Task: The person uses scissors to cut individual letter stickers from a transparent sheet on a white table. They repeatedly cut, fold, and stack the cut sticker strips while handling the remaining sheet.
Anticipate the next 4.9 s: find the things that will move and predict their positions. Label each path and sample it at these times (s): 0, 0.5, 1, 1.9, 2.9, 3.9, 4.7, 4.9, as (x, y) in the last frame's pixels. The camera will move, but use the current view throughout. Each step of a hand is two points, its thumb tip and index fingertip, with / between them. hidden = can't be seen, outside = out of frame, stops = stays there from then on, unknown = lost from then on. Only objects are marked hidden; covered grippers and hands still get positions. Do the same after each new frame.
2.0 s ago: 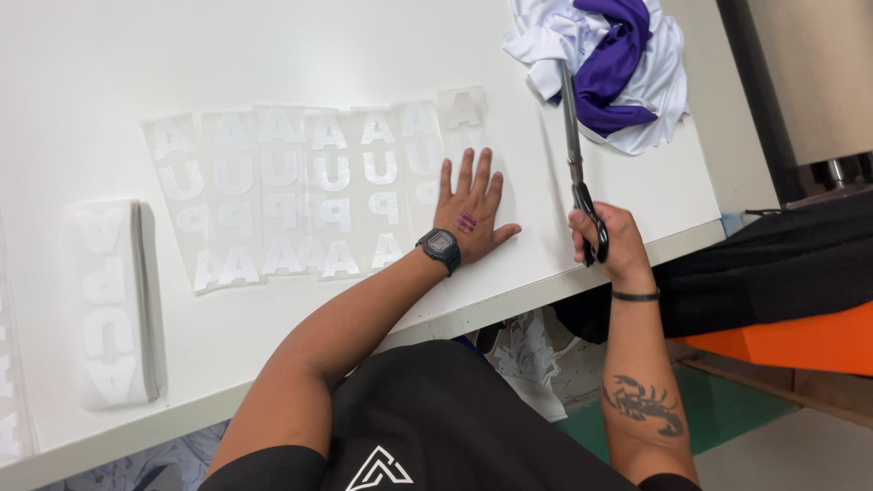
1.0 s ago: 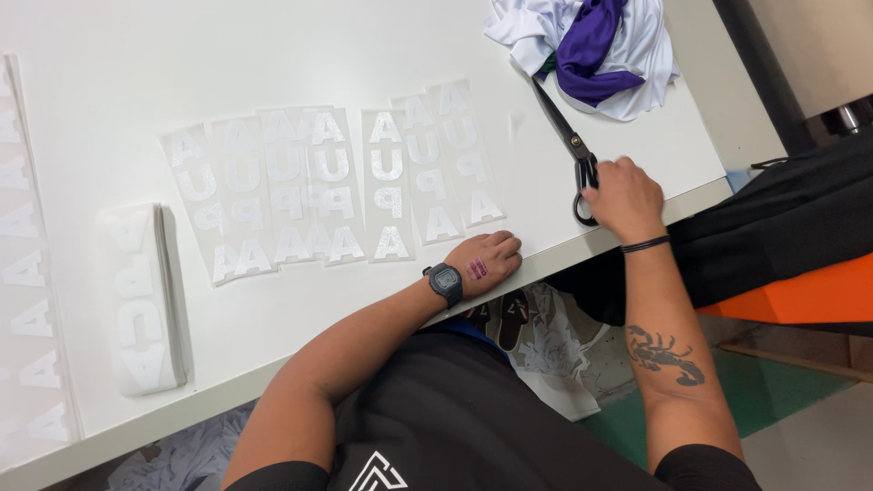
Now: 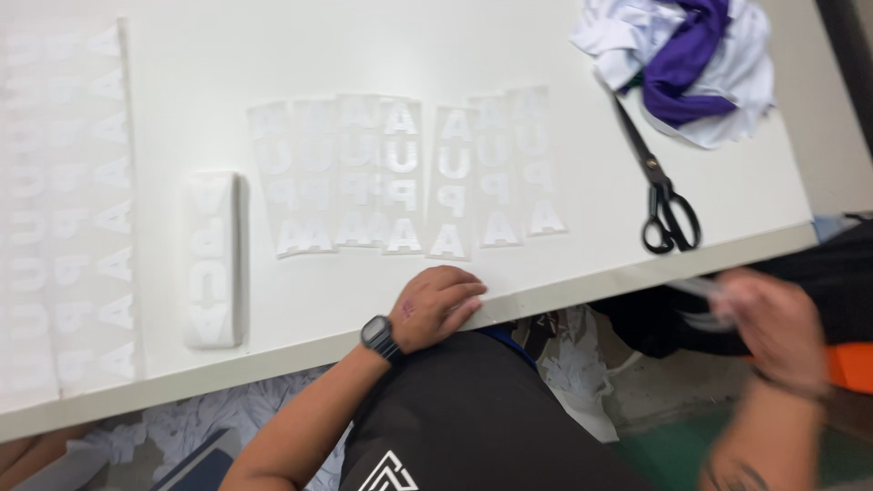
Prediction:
bunch of letter sticker strips: (402, 175) (401, 174) (420, 175) (432, 197) (438, 235) (441, 234) (427, 241) (428, 237)
left hand: (477, 302)/(483, 288) (338, 200)/(291, 177) (426, 228)/(408, 196) (444, 255)/(413, 195) (387, 296)/(376, 238) (387, 288)/(373, 230) (365, 271)/(356, 253) (364, 264)/(363, 251)
right hand: (740, 291)/(722, 299) (586, 231)/(613, 194) (421, 222)/(446, 173) (436, 189)/(391, 114) (505, 246)/(469, 190) (505, 241)/(520, 192) (491, 224)/(497, 201) (490, 224)/(492, 204)

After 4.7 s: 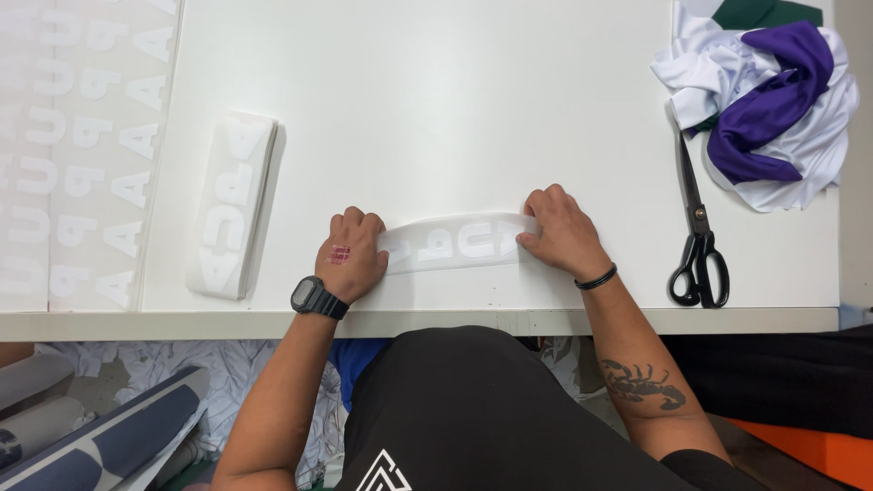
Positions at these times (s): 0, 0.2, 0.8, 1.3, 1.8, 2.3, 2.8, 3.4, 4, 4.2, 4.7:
bunch of letter sticker strips: (452, 241) (453, 238) (467, 186) (427, 203) (448, 222) (431, 277) (433, 268) (300, 205) (212, 193) (206, 190) (214, 192)
left hand: (380, 255)/(376, 235) (382, 249)/(384, 235) (381, 188)/(390, 179) (437, 190)/(457, 182) (436, 166)/(466, 122) (437, 201)/(496, 202) (441, 181)/(501, 182) (297, 254)/(302, 242) (212, 246)/(189, 245) (252, 242)/(195, 247) (265, 249)/(219, 242)
right hand: (519, 238)/(531, 216) (519, 239)/(525, 218) (518, 196)/(522, 193) (486, 234)/(488, 234) (484, 305)/(490, 265) (493, 184)/(430, 125) (514, 151)/(440, 111) (304, 107)/(318, 106) (231, 120)/(231, 83) (262, 149)/(202, 93) (286, 145)/(209, 121)

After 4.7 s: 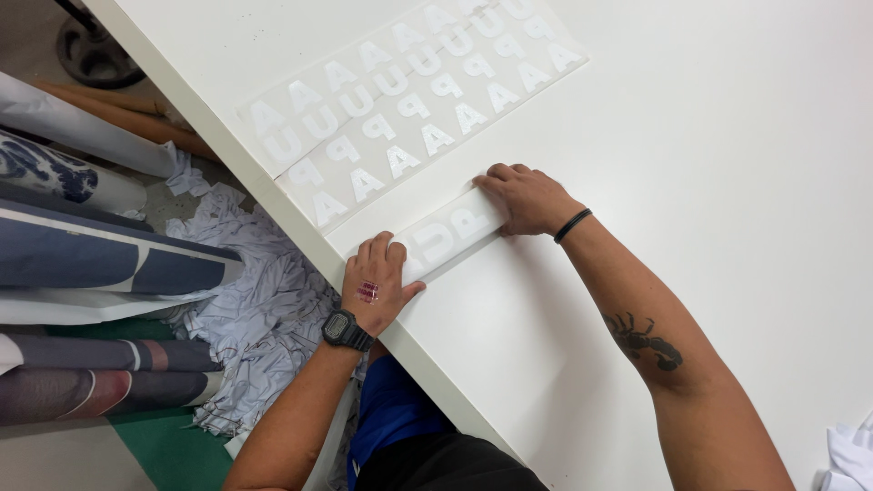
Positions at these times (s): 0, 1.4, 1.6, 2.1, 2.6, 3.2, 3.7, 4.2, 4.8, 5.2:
bunch of letter sticker strips: (439, 232) (467, 270) stops
transparent sheet of white letters: (412, 104) (461, 126) (670, 121) (691, 413) (700, 442) (690, 418) (755, 430) (804, 456) (820, 459) (820, 459)
left hand: (421, 290)/(400, 257) (627, 74)/(613, 84) (752, 263)/(737, 267) (557, 462)/(585, 420) (523, 398)/(534, 352) (498, 372)/(497, 319) (558, 396)/(564, 341) (574, 402)/(590, 361) stops
right hand: (505, 239)/(475, 180) (672, 355)/(647, 312) (692, 459)/(656, 394) outside/(594, 474) (618, 489)/(664, 485) outside outside outside outside outside

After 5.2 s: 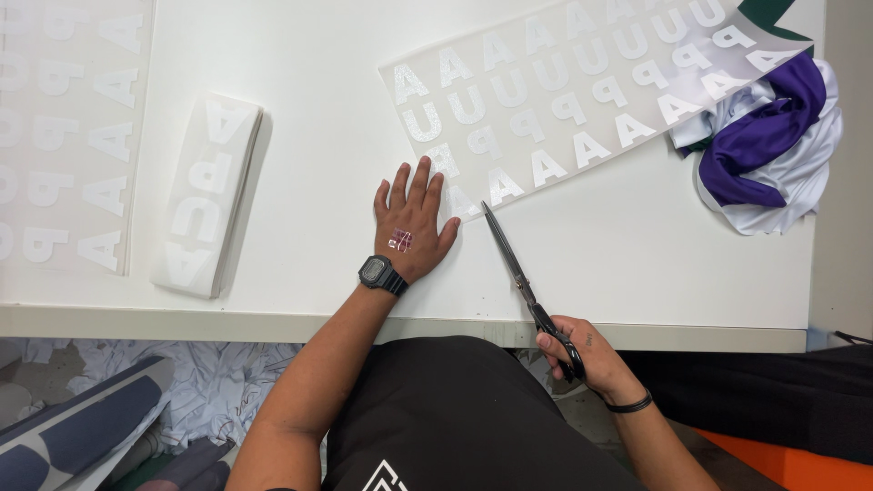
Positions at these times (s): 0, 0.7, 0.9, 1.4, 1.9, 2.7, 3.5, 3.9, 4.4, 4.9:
black scissors: (527, 291) (523, 286) (519, 278) (500, 249) (480, 211) (466, 167) (553, 296) (548, 292) (547, 293) (543, 283)
transparent sheet of white letters: (576, 93) (576, 93) (576, 93) (576, 93) (576, 93) (576, 93) (595, 95) stops
single AUPA sticker strip: hidden hidden hidden hidden hidden (337, 155) (355, 183) stops
left hand: (453, 222)/(437, 174) (471, 212)/(441, 163) (471, 212)/(441, 162) (472, 209)/(442, 158) (474, 205)/(442, 154) (447, 217)/(415, 166) (492, 208)/(475, 151) unknown
right hand: (535, 334)/(545, 349) (531, 329)/(546, 348) (527, 319)/(543, 339) (514, 281)/(526, 302) (501, 231)/(510, 255) (508, 182)/(505, 214) (561, 336)/(565, 353) (558, 330)/(567, 349) (555, 332)/(565, 350) (552, 318)/(562, 336)

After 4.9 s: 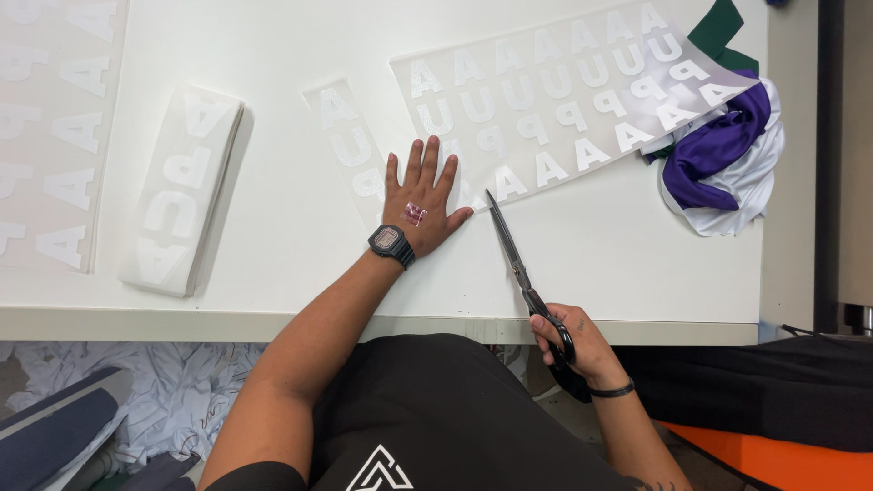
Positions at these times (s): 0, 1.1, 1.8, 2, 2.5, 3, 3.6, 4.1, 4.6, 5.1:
black scissors: (522, 278) (467, 125) (545, 281) (537, 313) (518, 313) (519, 311) (553, 308) (518, 305) stops
transparent sheet of white letters: (563, 104) (563, 104) (593, 99) (564, 127) (546, 128) stops
left hand: (475, 210)/(456, 152) (477, 208)/(458, 145) (520, 178)/(500, 117) (481, 207)/(466, 144) (467, 215)/(451, 150) (468, 216)/(450, 150) unknown
right hand: (529, 316)/(538, 334) (458, 134)/(469, 171) (560, 331)/(547, 343) (545, 358)/(543, 375) (528, 358)/(532, 375) (531, 356)/(532, 373) (562, 349)/(556, 364) (529, 349)/(533, 367) (525, 348)/(527, 363) (522, 341)/(527, 359)

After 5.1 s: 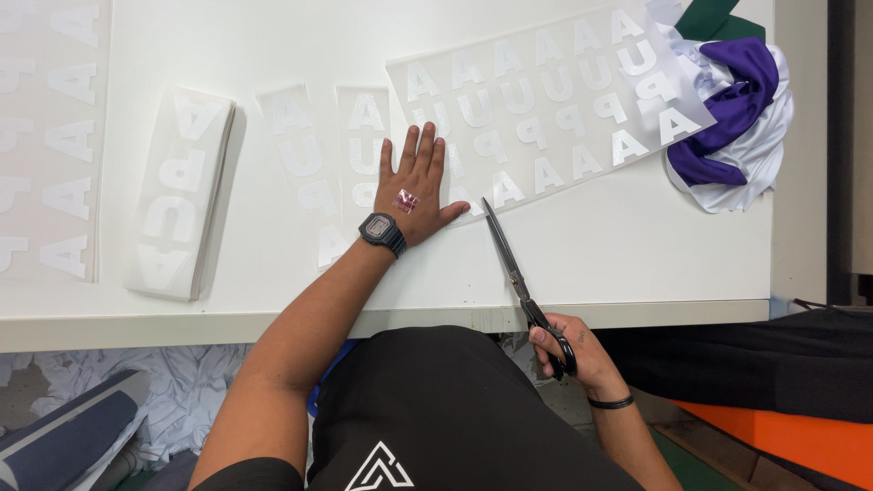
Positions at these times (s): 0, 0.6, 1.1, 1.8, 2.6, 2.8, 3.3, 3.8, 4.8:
black scissors: (521, 288) (499, 232) (462, 128) (558, 317) (548, 285) (547, 284) (545, 276) (538, 247) (513, 140)
transparent sheet of white letters: (546, 108) (546, 108) (546, 108) (567, 113) stops
right hand: (530, 327)/(537, 344) (508, 263)/(511, 286) (454, 139)/(462, 178) (574, 366)/(566, 376) (558, 325)/(554, 339) (556, 326)/(554, 340) (554, 316)/(554, 332) (547, 280)/(544, 300) (508, 151)/(510, 185)

